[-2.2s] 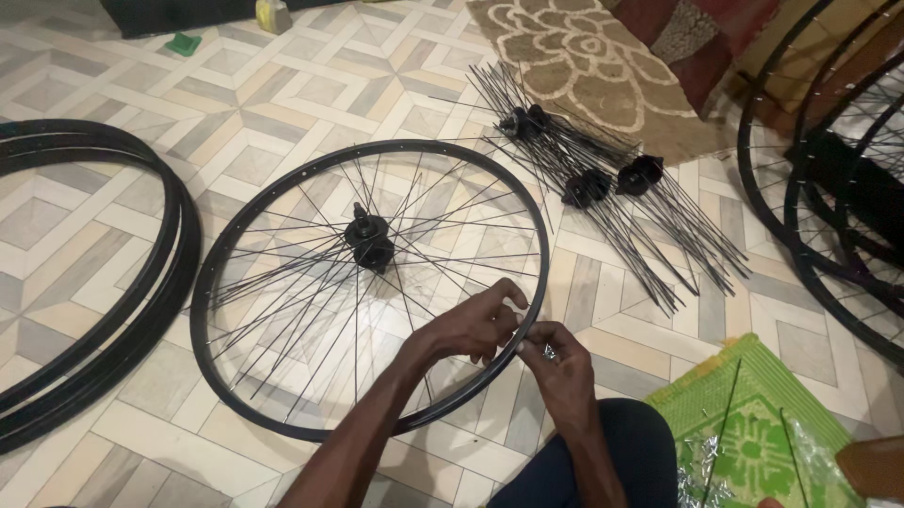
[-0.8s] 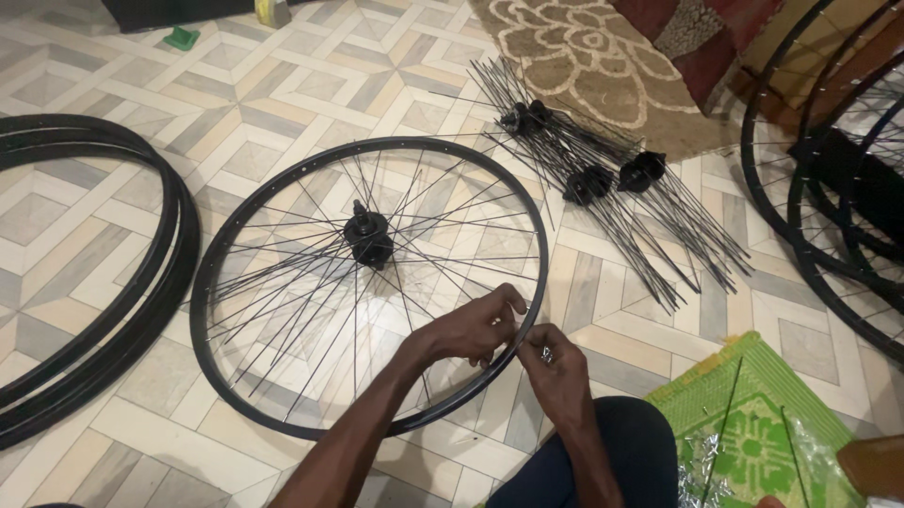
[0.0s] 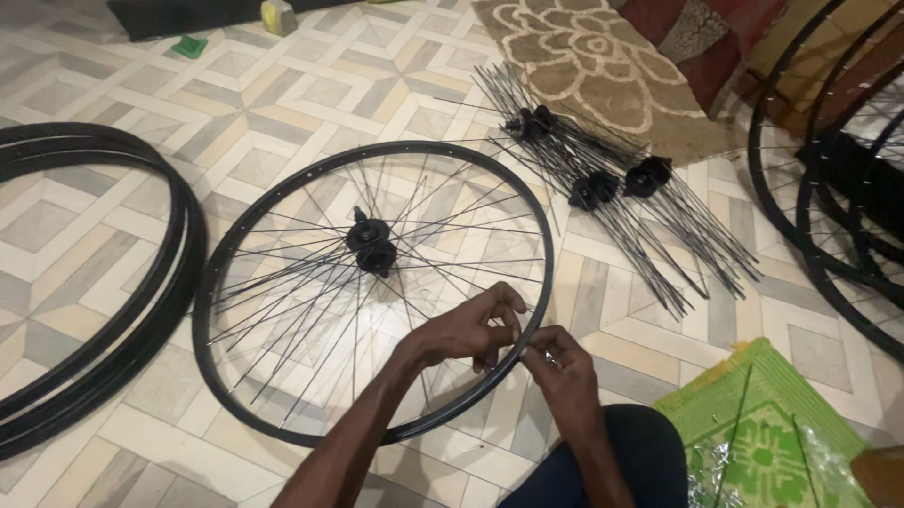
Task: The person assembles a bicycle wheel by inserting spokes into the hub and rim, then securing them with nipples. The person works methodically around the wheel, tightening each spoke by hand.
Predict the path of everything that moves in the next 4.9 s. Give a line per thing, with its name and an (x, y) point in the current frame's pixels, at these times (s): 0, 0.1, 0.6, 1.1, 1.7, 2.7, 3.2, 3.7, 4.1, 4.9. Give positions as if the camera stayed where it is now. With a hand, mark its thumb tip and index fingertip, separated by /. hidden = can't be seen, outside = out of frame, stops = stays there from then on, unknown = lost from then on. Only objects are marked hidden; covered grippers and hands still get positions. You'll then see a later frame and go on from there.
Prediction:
left hand: (514, 335)/(520, 311) (518, 334)/(521, 315) (514, 325)/(519, 315) (513, 343)/(521, 324) (511, 341)/(515, 319) (383, 276)/(376, 253) (331, 279)/(337, 255) (331, 270)/(342, 256) (349, 280)/(353, 259) (387, 310)/(364, 280)
right hand: (521, 351)/(524, 346) (520, 350)/(526, 343) (520, 350)/(522, 344) (514, 361)/(523, 354) (519, 353)/(523, 350) (527, 338)/(529, 346) (525, 338)/(529, 349) (524, 343)/(531, 352) (524, 344)/(532, 353) (546, 331)/(543, 330)

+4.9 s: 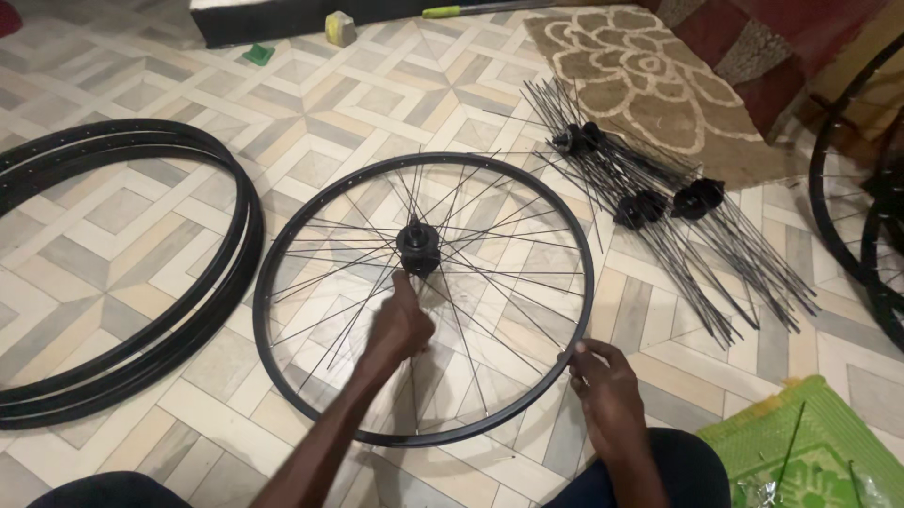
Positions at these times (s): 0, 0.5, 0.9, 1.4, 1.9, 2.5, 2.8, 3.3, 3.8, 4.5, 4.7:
left hand: (423, 314)/(402, 282) (441, 294)/(441, 293) (427, 294)/(437, 283) (468, 307)/(477, 303) (490, 320)/(459, 319) (545, 369)/(537, 370) (551, 358)/(541, 361) (541, 349)/(542, 347) (537, 351)/(541, 337) stops
right hand: (582, 348)/(578, 347) (589, 360)/(578, 342) (594, 360)/(584, 345) (587, 354)/(583, 346) (581, 352)/(577, 347) (588, 349)/(586, 349) (590, 352)/(579, 357) (558, 372)/(558, 365) (548, 372)/(555, 370) stops

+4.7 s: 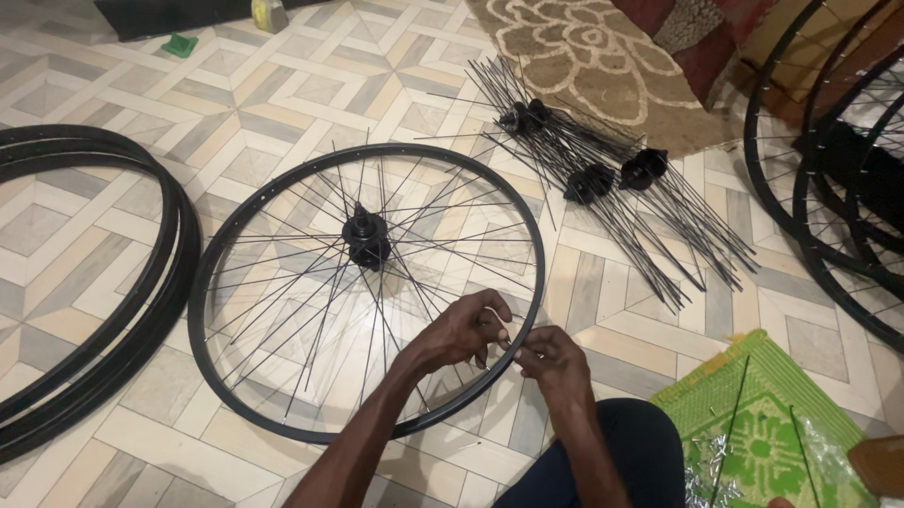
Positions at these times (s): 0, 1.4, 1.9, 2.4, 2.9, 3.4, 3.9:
left hand: (504, 334)/(505, 320) (505, 327)/(511, 311) (502, 330)/(509, 314) (487, 391)/(472, 369) (505, 347)/(500, 341) (488, 336)/(501, 314) (504, 338)/(505, 320)
right hand: (515, 353)/(524, 344) (512, 349)/(514, 343) (511, 351)/(513, 345) (521, 343)/(522, 337) (543, 337)/(538, 331) (545, 336)/(539, 333) (515, 351)/(517, 346)

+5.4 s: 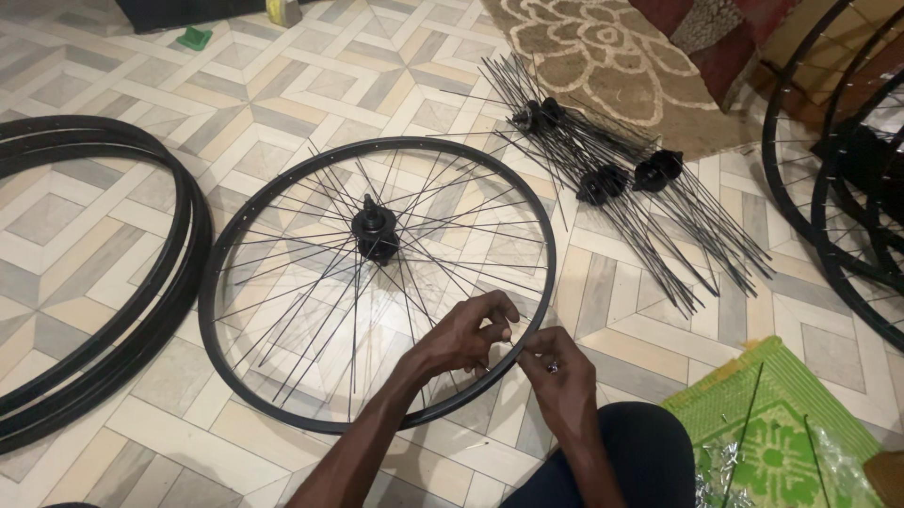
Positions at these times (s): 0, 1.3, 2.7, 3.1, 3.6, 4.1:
left hand: (509, 333)/(510, 321) (508, 327)/(518, 310) (522, 324)/(509, 333) stops

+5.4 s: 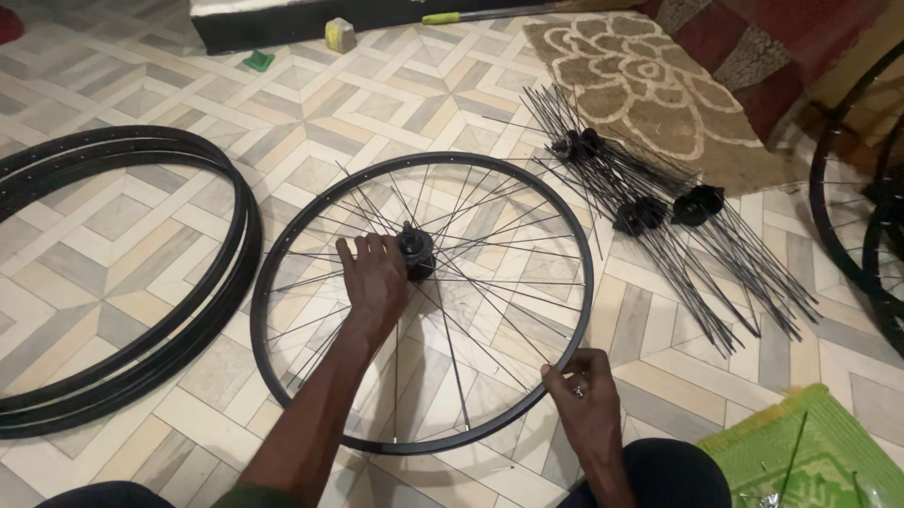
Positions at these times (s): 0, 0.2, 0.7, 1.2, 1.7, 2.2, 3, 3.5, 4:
partly laced black bicycle wheel: (421, 291) (422, 291) (413, 303) (406, 316) (403, 313) (401, 312) (400, 313) stops
left hand: (393, 265)/(389, 241) (386, 265)/(390, 247) (386, 283)/(378, 258) (369, 320)/(374, 289) (377, 306)/(377, 293) (374, 309)/(372, 303) (419, 333)/(404, 335) (476, 333)/(450, 329) (537, 384)/(545, 373)
right hand: (544, 369)/(565, 364) (556, 357)/(573, 350) (550, 357)/(558, 349) (561, 341)/(560, 334) (545, 390)/(539, 360) (510, 370)/(511, 366) (500, 373)/(498, 364) (500, 367)/(506, 370) (531, 352)/(519, 347)

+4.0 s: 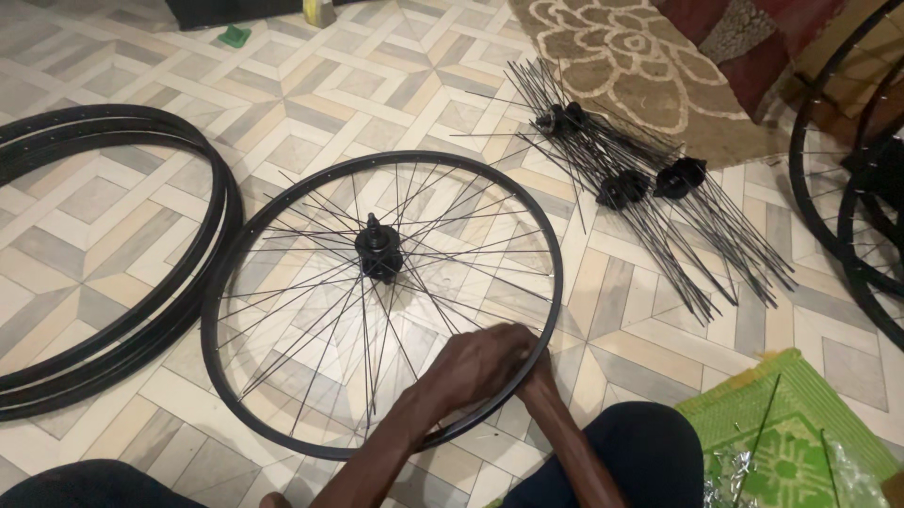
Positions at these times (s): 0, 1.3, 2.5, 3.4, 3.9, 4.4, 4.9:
left hand: (522, 356)/(530, 345) (526, 348)/(522, 353) (524, 327)/(531, 313) (541, 315)/(535, 305) (522, 373)/(512, 362) (515, 329)/(521, 324) (520, 328)/(511, 323)
right hand: (518, 328)/(507, 323) (532, 362)/(540, 359) (534, 354)/(537, 343) (557, 363)/(547, 349) (561, 344)/(560, 340) (537, 344)/(538, 341) (528, 355)/(535, 351)

